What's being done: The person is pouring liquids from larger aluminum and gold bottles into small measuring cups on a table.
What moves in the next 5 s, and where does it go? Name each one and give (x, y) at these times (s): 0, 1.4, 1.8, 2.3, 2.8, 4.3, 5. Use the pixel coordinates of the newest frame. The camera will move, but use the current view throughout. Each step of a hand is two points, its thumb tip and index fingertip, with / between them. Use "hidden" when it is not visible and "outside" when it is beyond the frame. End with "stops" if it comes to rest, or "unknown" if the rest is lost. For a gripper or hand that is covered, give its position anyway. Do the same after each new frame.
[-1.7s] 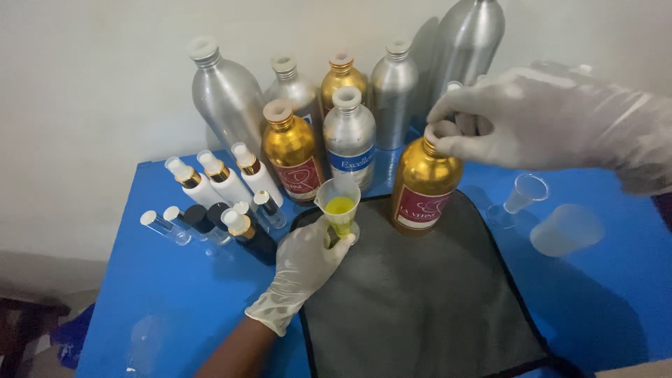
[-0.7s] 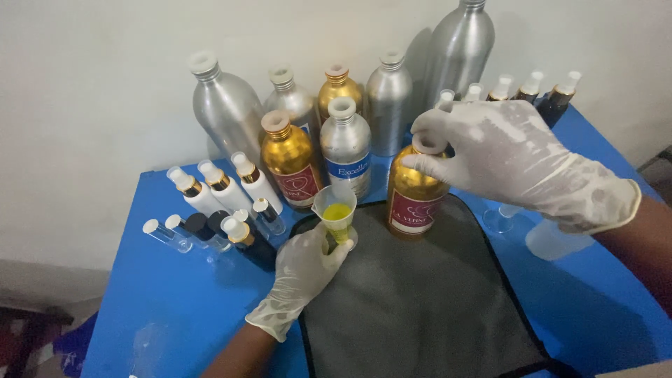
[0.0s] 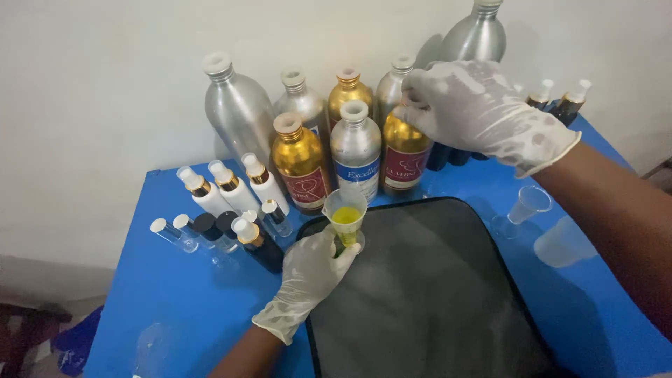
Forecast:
gold bottle with maroon label: (406, 149) (418, 142) stops
larger conical measuring cup: (346, 218) (347, 218) (346, 216) (359, 215) (459, 206) (484, 197) (473, 199)
left hand: (357, 247)/(337, 240) (360, 246)/(338, 238) (360, 244)/(336, 245) (366, 248)/(344, 233) (378, 275)/(362, 227) (373, 268)/(360, 239) (373, 266)/(358, 243)
right hand: (399, 113)/(417, 96) (404, 103)/(408, 65) (338, 237)/(338, 173) (346, 232)/(344, 180) (438, 216)/(434, 168) (460, 204)/(462, 161) (521, 220)/(526, 176)

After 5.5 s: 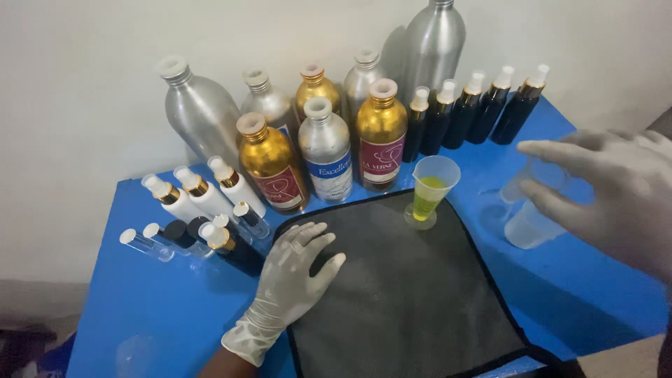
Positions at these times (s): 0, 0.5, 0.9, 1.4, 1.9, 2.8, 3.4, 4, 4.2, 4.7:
small clear conical measuring cup: (520, 187) (423, 252) (399, 242) (401, 236) stops
aluminum bottle with blue label: (326, 152) (326, 152) (326, 152) (326, 152) (320, 162) (322, 167) (304, 257) (298, 260) (301, 254) (296, 255)
left hand: (341, 260)/(329, 237) (340, 259)/(329, 237) (341, 260)/(330, 238) (341, 259)/(329, 238) (340, 259)/(329, 233) (327, 258)/(310, 221) (328, 278)/(277, 205) (340, 272)/(277, 207) (341, 270)/(292, 211) (339, 269)/(283, 209)
right hand: (526, 196)/(532, 154) (430, 256)/(416, 224) (403, 246)/(393, 217) (394, 241)/(387, 201) (296, 130)/(297, 95) (300, 124)/(316, 109) (299, 242)/(293, 216) (303, 248)/(302, 230) (299, 240)/(286, 228) (307, 247)/(293, 221)

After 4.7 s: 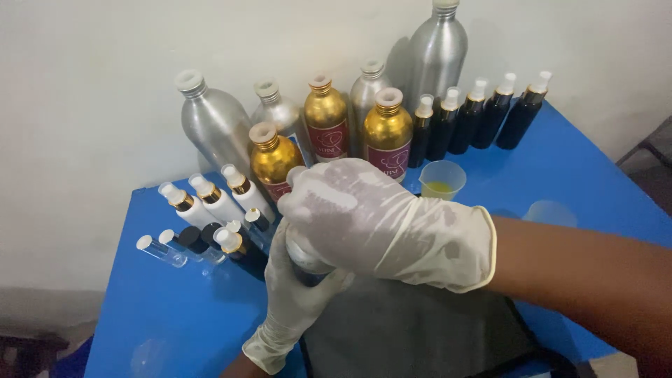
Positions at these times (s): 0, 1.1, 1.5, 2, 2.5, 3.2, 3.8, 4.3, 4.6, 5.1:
small clear conical measuring cup: (413, 235) (413, 235) (413, 235) (413, 235) (413, 235) (416, 239) (415, 235) (430, 235) stops
aluminum bottle with blue label: (309, 255) (310, 256) (305, 260) (317, 244) (317, 241) (319, 243) (309, 242) (306, 243) (309, 243) (330, 252)
white plastic bottle stopper: hidden hidden hidden (372, 324) (386, 322) stops
left hand: (351, 268)/(297, 210) (350, 266)/(303, 216) (348, 268)/(302, 220) (348, 268)/(292, 208) (348, 268)/(292, 207) (351, 267)/(290, 207) (352, 267)/(302, 216) (352, 262)/(308, 219) (354, 272)/(308, 216) (366, 288)/(324, 213)
right hand: (320, 247)/(307, 221) (317, 255)/(286, 227) (308, 256)/(267, 227) (383, 353)/(378, 335) (422, 274)/(435, 241) (405, 265)/(417, 243) (403, 264)/(407, 243) stops

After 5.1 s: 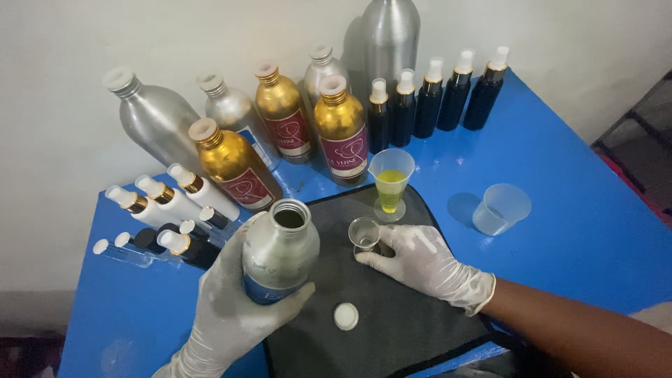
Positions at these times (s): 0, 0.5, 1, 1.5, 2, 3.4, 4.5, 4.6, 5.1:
aluminum bottle with blue label: (280, 253) (293, 253) (304, 259) (309, 259) (312, 258) stops
left hand: (309, 289)/(264, 216) (315, 290)/(271, 211) (318, 296)/(285, 216) (319, 296)/(284, 216) (315, 296)/(285, 216) (311, 292)/(286, 211) (308, 296)/(288, 208) stops

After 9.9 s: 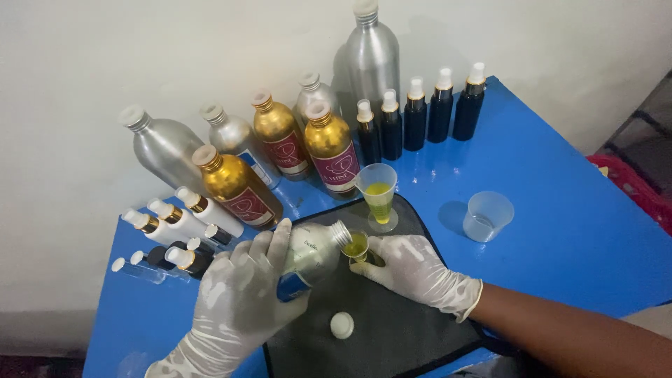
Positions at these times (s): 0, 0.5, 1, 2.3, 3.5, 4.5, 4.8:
small clear conical measuring cup: (356, 249) (357, 247) (350, 249) (304, 275) stops
aluminum bottle with blue label: (311, 259) (311, 258) (278, 247) (273, 258) (275, 264) stops
white plastic bottle stopper: (342, 325) (342, 325) (342, 325) (342, 325) (228, 230) hidden hidden
left hand: (303, 296)/(286, 214) (313, 292)/(284, 214) (316, 270)/(258, 218) (310, 279)/(250, 230) (312, 280)/(250, 231) (313, 279)/(262, 235) (312, 279)/(261, 233)
right hand: (354, 271)/(365, 257) (354, 269)/(363, 254) (352, 273)/(367, 256) (361, 281)/(371, 255) (221, 255)/(220, 218) (271, 264)/(233, 261) (265, 228)/(249, 203)

